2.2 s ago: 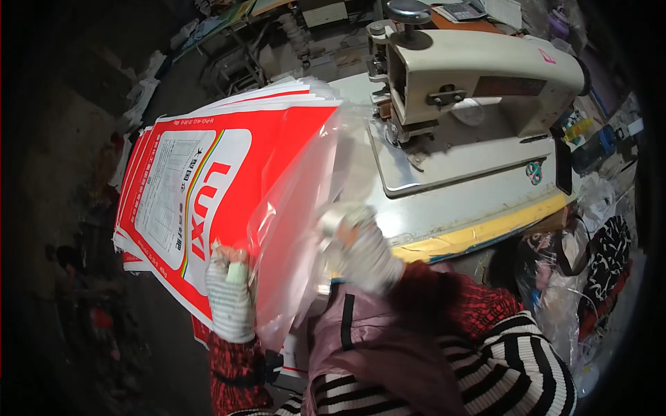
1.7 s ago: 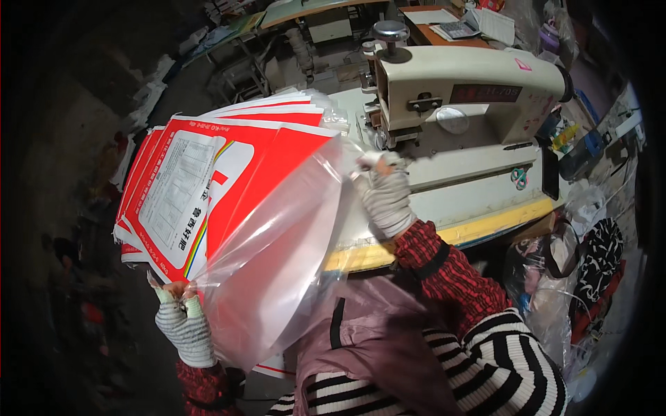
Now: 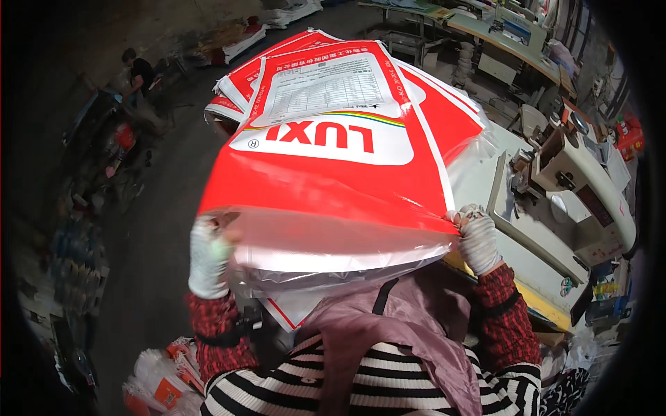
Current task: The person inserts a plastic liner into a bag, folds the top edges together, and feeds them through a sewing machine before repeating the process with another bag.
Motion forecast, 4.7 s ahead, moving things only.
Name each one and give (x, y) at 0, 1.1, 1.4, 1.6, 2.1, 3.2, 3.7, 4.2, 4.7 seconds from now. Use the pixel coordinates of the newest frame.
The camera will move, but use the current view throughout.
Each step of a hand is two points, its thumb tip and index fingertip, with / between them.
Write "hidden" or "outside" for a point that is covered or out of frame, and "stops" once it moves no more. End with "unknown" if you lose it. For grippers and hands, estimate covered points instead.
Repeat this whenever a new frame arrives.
red and white LUXI bag with plastic liner: (325, 146) (399, 107) (418, 155) (410, 133) (428, 112) (459, 111) (460, 115) (462, 105) (469, 121)
left hand: (234, 224)/(239, 216) (469, 114)/(464, 112) (466, 161)/(460, 161) (466, 161)/(462, 161) (402, 169)/(398, 167) (481, 242)/(483, 235) (470, 236)/(468, 230) (479, 193)/(474, 188) (480, 236)/(474, 228)
right hand: (457, 230)/(451, 220) (444, 264)/(439, 258) (454, 312)/(463, 297) (461, 302)/(466, 293) (481, 203)/(482, 192) (472, 203)/(470, 197) (483, 189)/(483, 188) (486, 197)/(485, 195) (484, 197)/(488, 187)

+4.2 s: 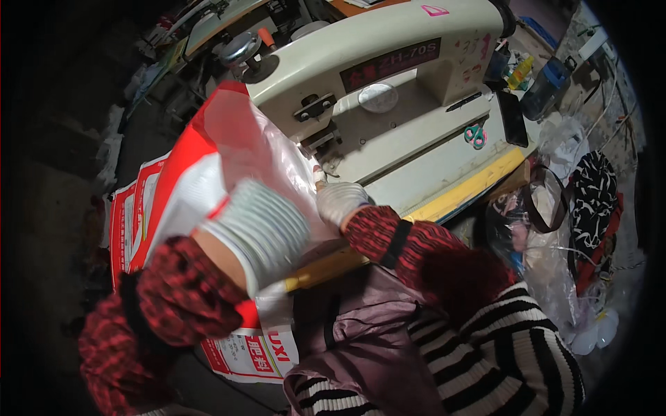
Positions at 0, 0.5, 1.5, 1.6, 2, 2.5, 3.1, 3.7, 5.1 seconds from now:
red and white LUXI bag with plastic liner: (203, 182) (219, 196) (209, 212) (211, 212) (218, 226) (221, 220) (219, 213) (162, 188) (177, 351)
left hand: (287, 252)/(282, 247) (319, 302)/(314, 288) (305, 235)/(310, 235) (290, 221)/(294, 220) (313, 259)/(299, 238) (334, 239)/(331, 228) (360, 285)/(358, 275) (304, 217)/(300, 217) (178, 362)/(179, 354)
right hand: (327, 190)/(329, 180) (324, 194)/(322, 175) (336, 221)/(334, 188) (337, 225)/(336, 192) (341, 265)/(334, 258) (345, 249)/(337, 242) (342, 242)/(348, 238) (299, 212)/(308, 209) (273, 264)/(271, 238)

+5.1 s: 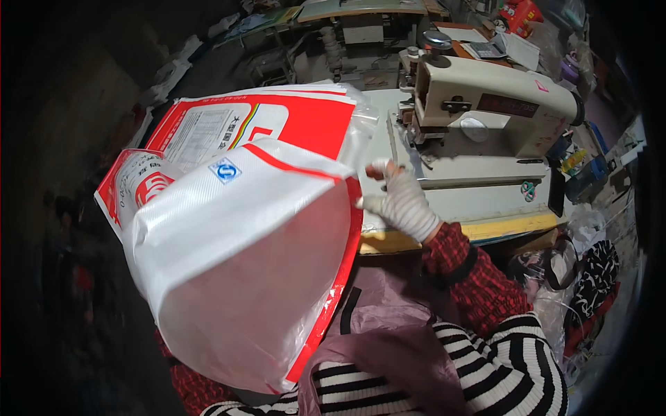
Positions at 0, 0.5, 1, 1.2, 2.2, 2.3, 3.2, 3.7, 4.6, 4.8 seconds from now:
red and white LUXI bag with plastic liner: (224, 234) (228, 238) (228, 250) (190, 312) (225, 307) (218, 272) stops
red and white LUXI bag with plastic liner: (245, 130) (245, 130) (245, 130) (245, 130) (245, 130) (245, 130) (283, 132) (287, 145) (236, 205) (222, 217)
left hand: (164, 275)/(169, 269) (179, 290)/(182, 287) (271, 363)/(277, 359) (271, 401)/(271, 403) (262, 340)/(257, 344) (219, 295)/(217, 295) (280, 210)/(281, 195) (210, 237)/(205, 242) (207, 321)/(199, 303) (251, 305)/(236, 283)
right hand: (360, 203)/(366, 182) (393, 202)/(393, 198) (380, 225)/(378, 224) (318, 287)/(320, 291) (334, 292)/(343, 300) (343, 283)/(349, 289) (316, 227)/(312, 218) (383, 156)/(390, 144) (336, 130)/(334, 128) (345, 172)/(338, 167)

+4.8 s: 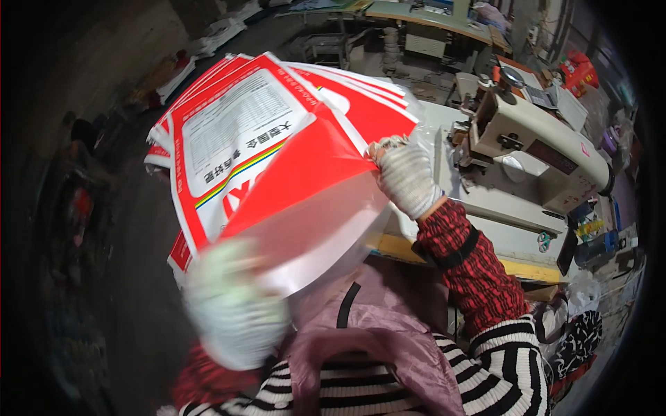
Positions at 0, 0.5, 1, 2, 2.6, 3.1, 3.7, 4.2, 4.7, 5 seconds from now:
red and white LUXI bag with plastic liner: (271, 166) (275, 187) (264, 185) (300, 125) (316, 156) (308, 151) (340, 143) (346, 146) (329, 149) (358, 125)
left hand: (269, 266)/(262, 239) (219, 272)/(212, 259) (142, 296)/(143, 304) (427, 96)/(419, 96) (433, 149)/(424, 149) (327, 205)/(330, 202) (412, 262)/(419, 249) (428, 293)/(426, 287) (411, 282)/(405, 278) (428, 228)/(420, 216)
right hand: (396, 166)/(391, 160) (413, 249)/(405, 239) (408, 252)/(399, 239) (417, 273)/(408, 270) (436, 306)/(435, 291) (431, 200)/(431, 194) (430, 216)/(436, 203) (422, 223)/(426, 207) (434, 197)/(435, 190) (435, 209)/(440, 190)

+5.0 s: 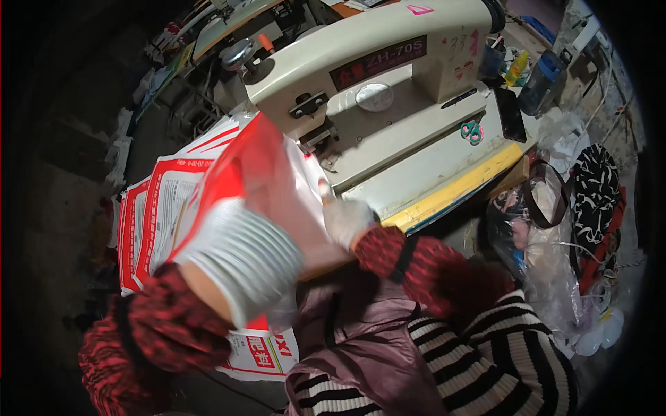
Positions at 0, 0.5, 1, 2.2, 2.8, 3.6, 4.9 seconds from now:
red and white LUXI bag with plastic liner: (229, 187) (221, 195) (230, 176) (231, 193) (229, 194) (176, 201) (191, 293)
left hand: (298, 284)/(287, 275) (315, 288)/(308, 280) (330, 269)/(343, 253) (326, 219)/(318, 202) (363, 267)/(339, 258) (315, 185)/(312, 185) (164, 346)/(162, 344)
right hand: (336, 209)/(330, 184) (338, 211)/(335, 186) (344, 232)/(341, 205) (335, 247)/(333, 241) (338, 230)/(340, 226) (294, 190)/(299, 181) (338, 334)/(336, 329)

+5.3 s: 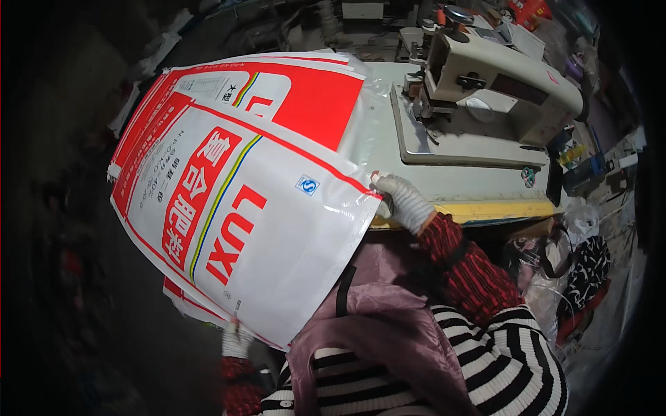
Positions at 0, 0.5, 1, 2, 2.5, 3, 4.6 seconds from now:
red and white LUXI bag with plastic liner: (234, 208) (236, 211) (207, 254) (228, 283) (224, 270) stops
red and white LUXI bag with plastic liner: (276, 102) (276, 102) (276, 102) (276, 102) (276, 102) (244, 134) (266, 145)
left hand: (233, 318)/(238, 311) (249, 318)/(253, 314) (255, 347)/(256, 350) (289, 348)/(276, 352) (244, 318)/(229, 320) (349, 178)/(344, 168) (210, 208)/(212, 209)
right hand: (378, 178)/(371, 179) (395, 181)/(386, 176) (341, 215)/(343, 220) (331, 257)/(329, 254) (345, 266)/(342, 267) (386, 165)/(383, 163) (389, 136)/(388, 126)

